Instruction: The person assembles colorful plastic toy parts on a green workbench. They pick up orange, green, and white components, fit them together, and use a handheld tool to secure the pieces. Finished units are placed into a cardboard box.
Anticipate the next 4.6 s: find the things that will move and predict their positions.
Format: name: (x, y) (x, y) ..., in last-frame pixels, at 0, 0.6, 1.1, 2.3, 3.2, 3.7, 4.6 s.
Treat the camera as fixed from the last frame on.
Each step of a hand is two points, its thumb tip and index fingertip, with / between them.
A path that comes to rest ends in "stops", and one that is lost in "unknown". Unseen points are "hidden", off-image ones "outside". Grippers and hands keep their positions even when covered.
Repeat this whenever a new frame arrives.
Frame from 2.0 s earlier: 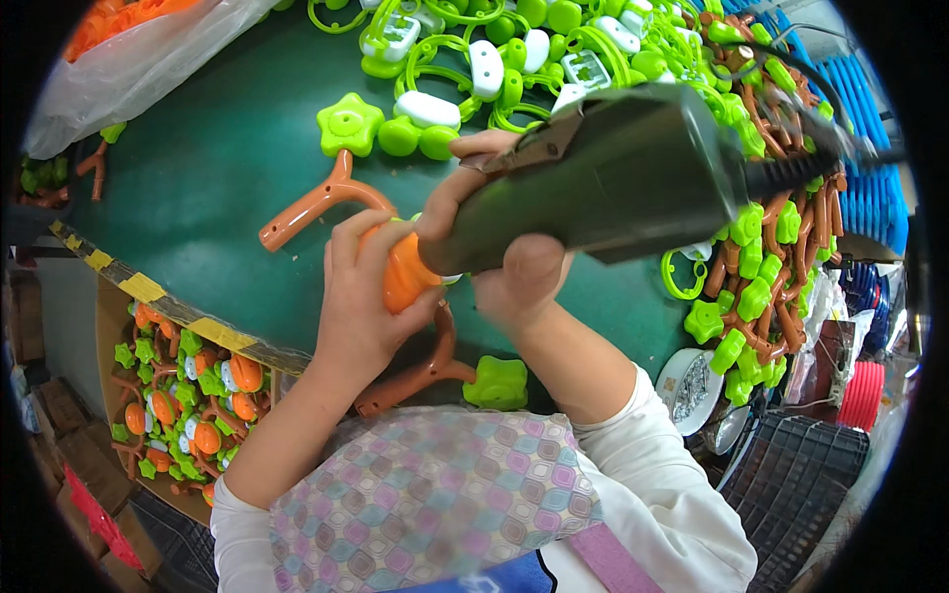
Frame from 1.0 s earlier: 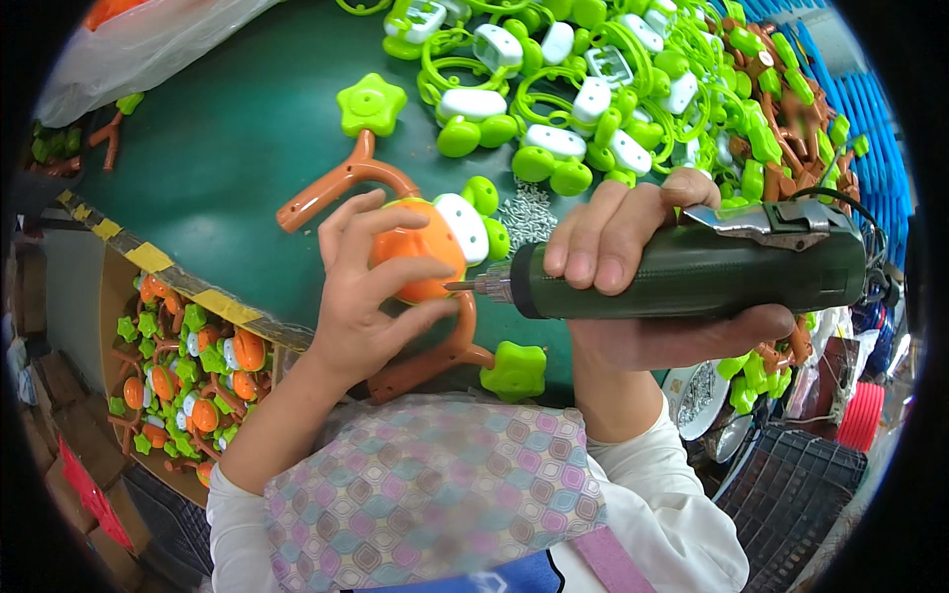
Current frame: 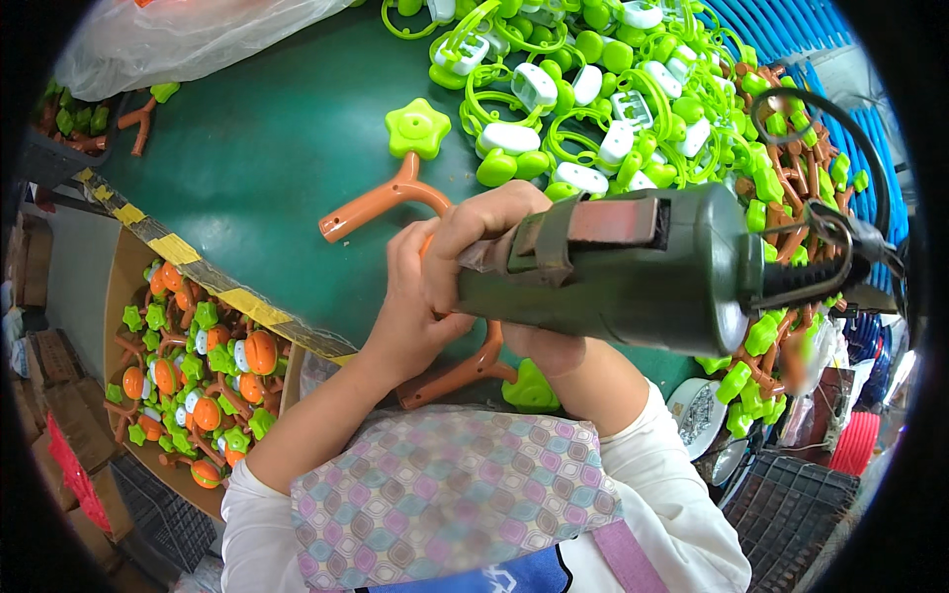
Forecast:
dark green electric screwdriver: (608, 274) (702, 225) (704, 236) (577, 136) (753, 240) (734, 270) (738, 289)
assembled orange toy handlebar: (433, 259) (434, 262) (453, 242) (433, 265) (420, 251) (238, 246) hidden
left hand: (465, 319)/(445, 236) (436, 292)/(428, 216) (481, 259)/(489, 233) (448, 285)/(410, 217) (458, 302)/(385, 190) (287, 265)/(180, 230) (160, 147)/(138, 132)
right hand: (578, 392)/(445, 267) (719, 265)/(629, 149) (753, 285)/(662, 156) (545, 160)/(420, 122) (825, 258)/(738, 178) (749, 249)/(742, 252) (542, 194)/(540, 162)

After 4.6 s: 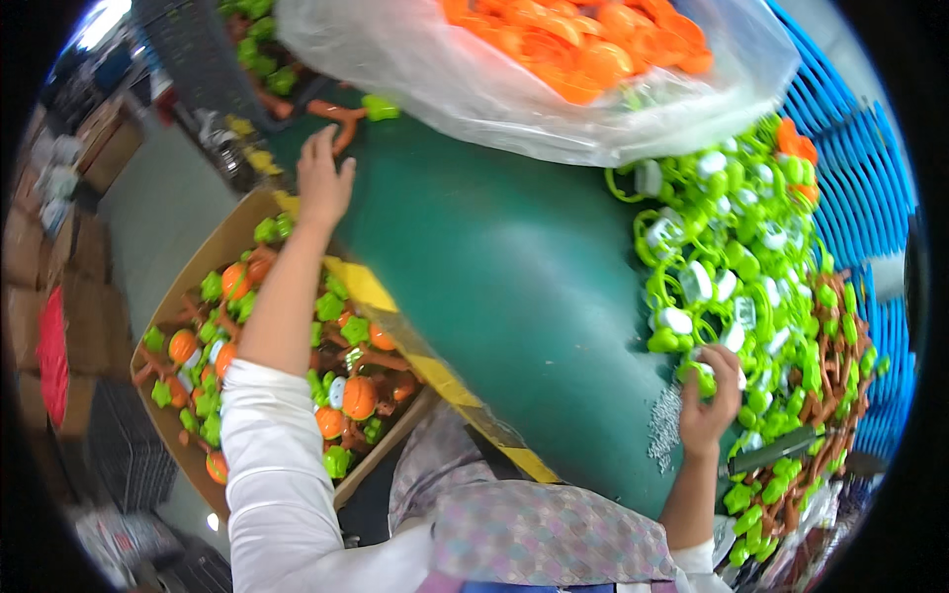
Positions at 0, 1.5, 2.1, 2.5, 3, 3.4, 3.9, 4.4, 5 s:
green ring frame with white face: (709, 377) (599, 329) (584, 326) (581, 334) (575, 340) (600, 352) (580, 353) (567, 346) (568, 342)
brown branch handle with green star: (347, 117) (502, 291) (520, 344) (498, 345) (507, 365) (567, 397) (548, 398) (534, 385) hidden
brown branch handle with green star: hidden hidden hidden hidden hidden hidden hidden (842, 420) (834, 300)
left hand: (347, 159)/(330, 128) (572, 344)/(580, 306) (523, 354)/(549, 331) (517, 355)/(535, 338) (524, 364)/(539, 347) (546, 400)/(589, 380) (541, 396)/(557, 391) (535, 386)/(547, 378) (537, 384)/(546, 377)
right hand: (691, 371)/(702, 352) (617, 372)/(634, 345) (574, 382)/(574, 368) (571, 391)/(571, 377) (554, 398)/(560, 379) (564, 409)/(572, 401) (770, 470)/(775, 468) (838, 431)/(849, 445) (818, 341)/(842, 319)

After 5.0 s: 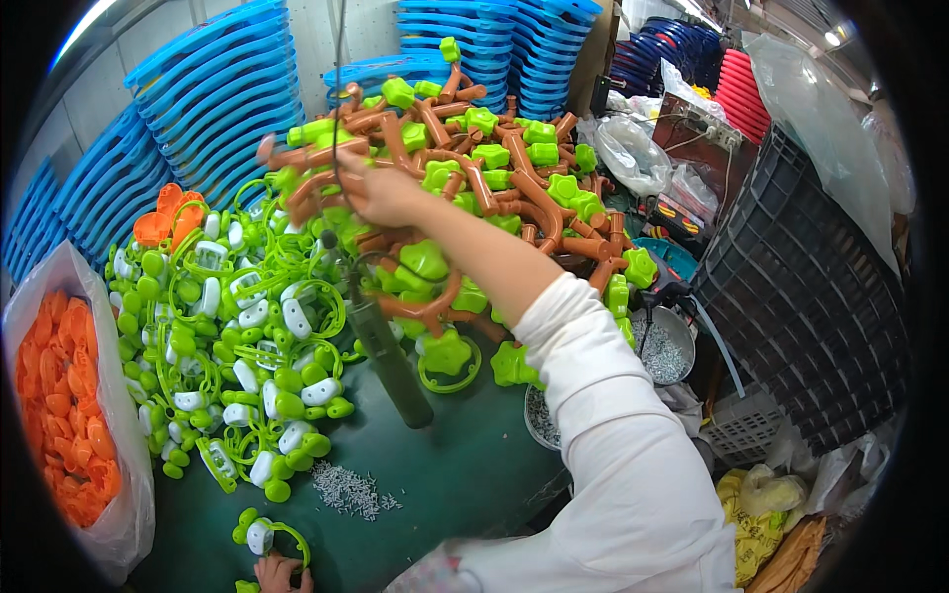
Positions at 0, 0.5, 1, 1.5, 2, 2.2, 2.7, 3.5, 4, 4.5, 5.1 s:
brown branch handle with green star: (319, 166) (314, 149) (238, 268) (143, 386) (157, 422) (158, 439) (218, 376) (246, 399) stops
brown branch handle with green star: hidden hidden hidden (462, 142) (427, 89) (403, 69) (302, 225) hidden hidden hidden hidden
brown branch handle with green star: hidden hidden hidden hidden hidden hidden hidden (523, 140) (410, 296) (261, 310) (263, 335)
brown branch handle with green star: hidden hidden hidden hidden hidden hidden hidden hidden hidden (469, 117) (518, 83)
left hand: (305, 570)/(299, 563) (269, 534)/(252, 521) (204, 293)/(208, 278) (142, 423)/(139, 400) (167, 467)/(145, 426) (163, 476)/(151, 432) (207, 407)/(208, 400) (195, 398)/(176, 372) (270, 369)/(236, 333) (194, 329)/(197, 327) (205, 398)/(182, 377)
right hand: (353, 203)/(341, 153) (337, 187)/(343, 144) (267, 284)/(259, 252) (474, 134)/(476, 135) (407, 42)/(420, 31) (397, 27)/(427, 11) (321, 206)/(311, 175) (446, 122)/(428, 97) (343, 376)/(336, 344) (458, 126)/(470, 118) (510, 123)/(520, 115)

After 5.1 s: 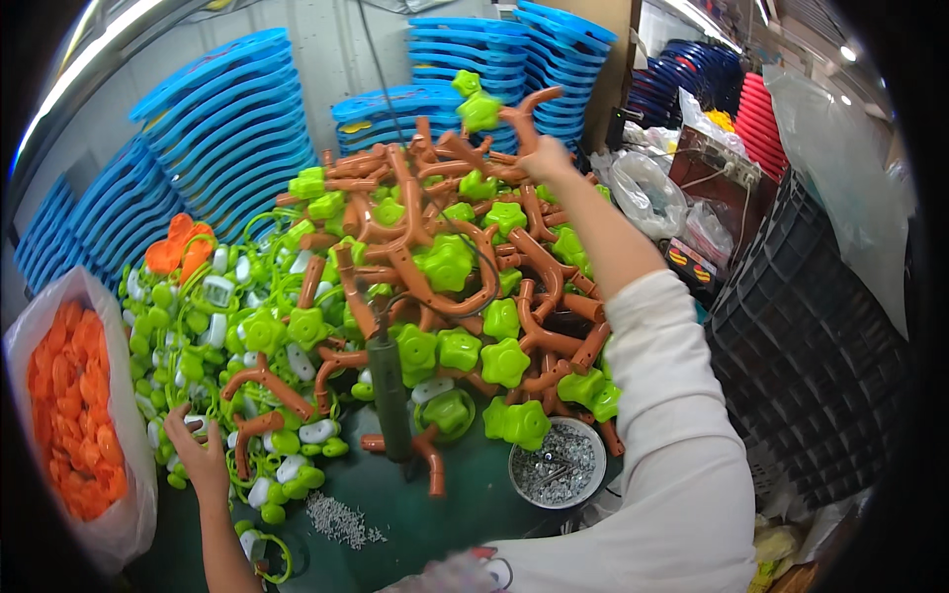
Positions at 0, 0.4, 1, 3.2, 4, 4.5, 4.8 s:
green ring frame with white face: (264, 553) (264, 553) (264, 553) (265, 579) outside outside outside
brown branch handle with green star: (248, 430) (248, 430) hidden (322, 559) (314, 553) (328, 556) (328, 570)
brown branch handle with green star: (522, 122) (594, 54) (130, 355) (170, 490) stops
left hand: (207, 426)/(186, 406) (212, 478)/(202, 460) (186, 464)/(188, 444) (282, 585)/(272, 581) outside/(249, 592) outside outside
right hand: (513, 165)/(524, 156) (532, 162)/(539, 127) (138, 467)/(140, 434) (308, 571)/(301, 556) (279, 576)/(287, 572) (295, 579)/(292, 566) (303, 589)/(291, 582)

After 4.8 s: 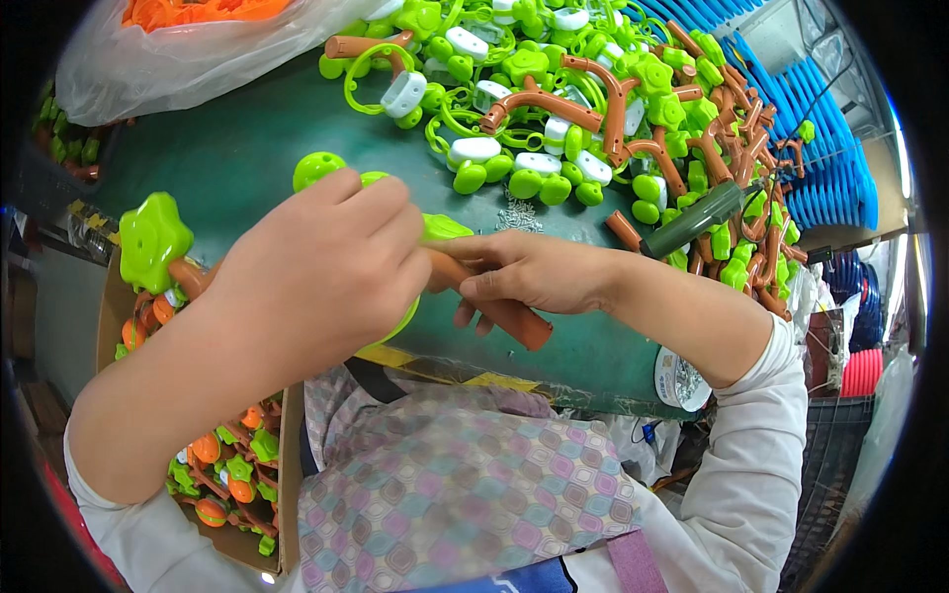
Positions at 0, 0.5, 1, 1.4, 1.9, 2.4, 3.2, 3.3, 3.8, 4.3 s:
green ring frame with white face: (371, 267) (411, 232) (391, 206) (391, 276) (407, 266) (408, 313) (439, 282) (425, 287) (381, 300) (338, 283)
brown branch handle with green star: (196, 279) (249, 183) (298, 120) (285, 152) (323, 143) (275, 189) (331, 158) (339, 149) (281, 203) (215, 232)
brown branch handle with green star: (474, 285) (453, 276) (427, 310) (445, 382) (446, 377) (461, 405) (460, 393) (456, 397) (437, 388) (440, 340)
left hand: (376, 282)/(373, 274) (360, 234)/(372, 216) (414, 281)/(409, 257) (420, 339)/(415, 313) (439, 341)/(428, 310) (429, 370)/(428, 337) (450, 359)/(443, 322) (444, 368)/(442, 326) (410, 365)/(422, 350) (394, 324)/(413, 296)
right hand: (456, 283)/(417, 262) (449, 269)/(427, 248) (422, 301)/(423, 291) (431, 351)/(434, 341) (433, 354)/(441, 344) (439, 369)/(448, 359) (460, 392)/(440, 395) (454, 395)/(437, 405) (452, 368)/(450, 365) (462, 328)/(460, 294)

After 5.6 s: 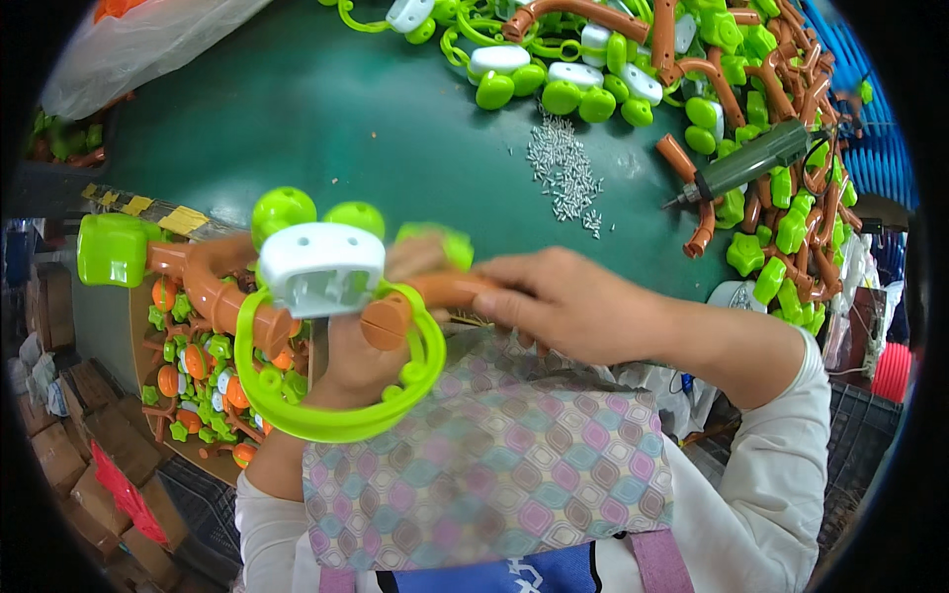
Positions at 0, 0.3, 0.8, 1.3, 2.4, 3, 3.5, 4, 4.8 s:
green ring frame with white face: (332, 314) (369, 230) (384, 214) (376, 204) (387, 175) (376, 141) (351, 166) (332, 176) (351, 176)
brown branch handle with green star: (200, 267) (292, 263) (288, 258) (273, 261) (259, 181) (259, 181) (237, 197) (235, 189) (245, 206)
brown branch handle with green star: (467, 291) (502, 178) (490, 177) (483, 168) (483, 168) (483, 168) (465, 183) (427, 186) (438, 183)
orange dome shell: hidden hidden hidden hidden outside (369, 181) (353, 190) (337, 181) (348, 198)
left hand: (433, 318)/(438, 266) (364, 323)/(381, 244) (358, 303)/(365, 279) (307, 278)/(302, 249) (373, 248)/(379, 218) (360, 230)/(345, 211) (339, 212)/(330, 167) (317, 189)/(310, 157) (340, 218)/(323, 191)
right hand: (478, 303)/(484, 303) (498, 225)/(508, 177) (487, 214)/(508, 154) (422, 284)/(396, 267) outside (419, 219)/(404, 202) (424, 179)/(406, 136) (281, 169)/(280, 151) unknown

